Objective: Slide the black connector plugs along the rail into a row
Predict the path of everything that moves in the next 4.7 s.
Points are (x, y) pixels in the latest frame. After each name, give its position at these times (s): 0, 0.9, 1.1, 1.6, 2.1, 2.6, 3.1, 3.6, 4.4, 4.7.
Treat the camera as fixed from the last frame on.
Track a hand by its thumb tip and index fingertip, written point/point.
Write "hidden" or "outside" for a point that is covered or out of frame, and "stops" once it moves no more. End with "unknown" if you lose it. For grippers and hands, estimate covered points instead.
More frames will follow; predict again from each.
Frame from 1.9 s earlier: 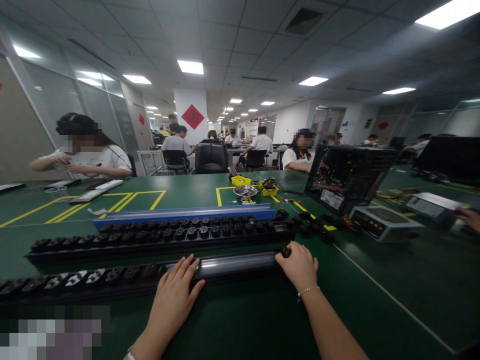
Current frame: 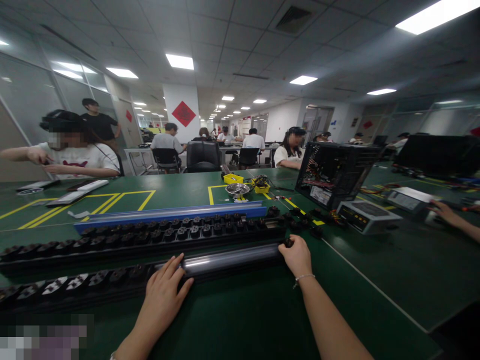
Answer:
black connector plug: (289, 242) (297, 241) (303, 241) (323, 241) stops
black connector plug: hidden hidden hidden hidden hidden hidden (140, 273) (151, 272) (160, 270) (164, 270)
left hand: (188, 278)/(187, 277) (188, 279)/(186, 277) (189, 278)/(186, 277) (187, 279)/(186, 263) (170, 271)/(168, 261) (150, 271)/(143, 262) (144, 270)/(136, 260) (157, 269)/(148, 261) (167, 268)/(157, 263) (170, 267)/(162, 263)
right hand: (284, 244)/(286, 239) (291, 243)/(295, 239) (297, 242)/(302, 239) (317, 241)/(324, 242) (295, 232)/(293, 231) (258, 248)/(255, 247) stops

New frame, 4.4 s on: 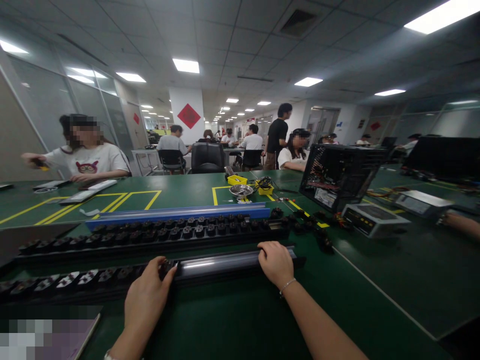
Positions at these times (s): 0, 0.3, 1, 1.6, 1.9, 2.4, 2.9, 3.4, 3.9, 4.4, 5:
black connector plug: (167, 268) (170, 268) (173, 267) (179, 265) (182, 265) (186, 264) (191, 264) (194, 263) (196, 263) (197, 262) (203, 262)
left hand: (172, 266)/(164, 261) (176, 265)/(168, 261) (177, 276)/(167, 259) (182, 275)/(173, 257) (186, 275)/(176, 257) (190, 277)/(181, 258) (195, 278)/(185, 259) (195, 279)/(188, 259) (196, 280)/(190, 260) (196, 279)/(190, 261) (198, 280)/(196, 264)
right hand: (263, 251)/(258, 248) (263, 251)/(258, 248) (263, 251)/(258, 248) (263, 250)/(258, 248) (263, 251)/(258, 248) (263, 251)/(258, 248) (263, 251)/(258, 248) (263, 251)/(258, 247) (263, 251)/(257, 248) (262, 250)/(256, 247) (244, 258)/(239, 248)

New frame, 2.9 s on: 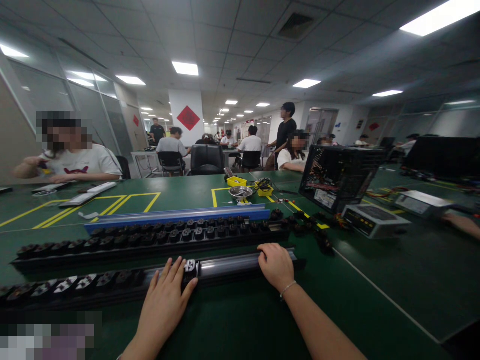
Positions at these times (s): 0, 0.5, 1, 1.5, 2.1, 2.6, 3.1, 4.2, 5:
black connector plug: (191, 267) (194, 267) (195, 267) (197, 266) (203, 265) (209, 264) (210, 264) (219, 263) (225, 263)
left hand: (194, 282)/(185, 262) (195, 283)/(188, 262) (196, 284)/(189, 264) (196, 283)/(189, 264) (198, 284)/(196, 267) (200, 286)/(201, 266) stops
right hand: (263, 253)/(258, 250) (264, 254)/(258, 250) (263, 254)/(257, 250) (262, 252)/(256, 250) (244, 261)/(239, 251) (210, 272)/(211, 254) (205, 268)/(206, 258) (218, 266)/(217, 256) (223, 264)/(224, 255)

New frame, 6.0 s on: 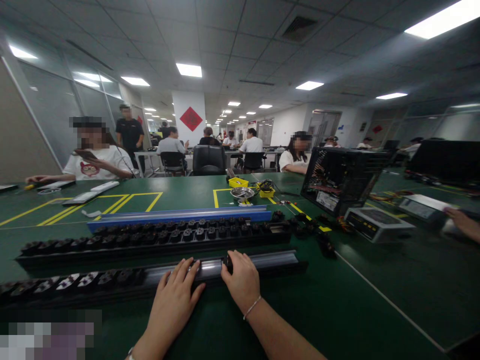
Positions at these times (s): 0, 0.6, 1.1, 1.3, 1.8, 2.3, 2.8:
black connector plug: (229, 264) (234, 262) (238, 262) (240, 261) (245, 260) (247, 259) (252, 258)
right hand: (227, 264)/(227, 252) (233, 263)/(232, 252) (237, 262)/(236, 252) (239, 262)/(237, 252) (243, 260)/(241, 252) (247, 260)/(244, 253) (252, 259)/(249, 251)

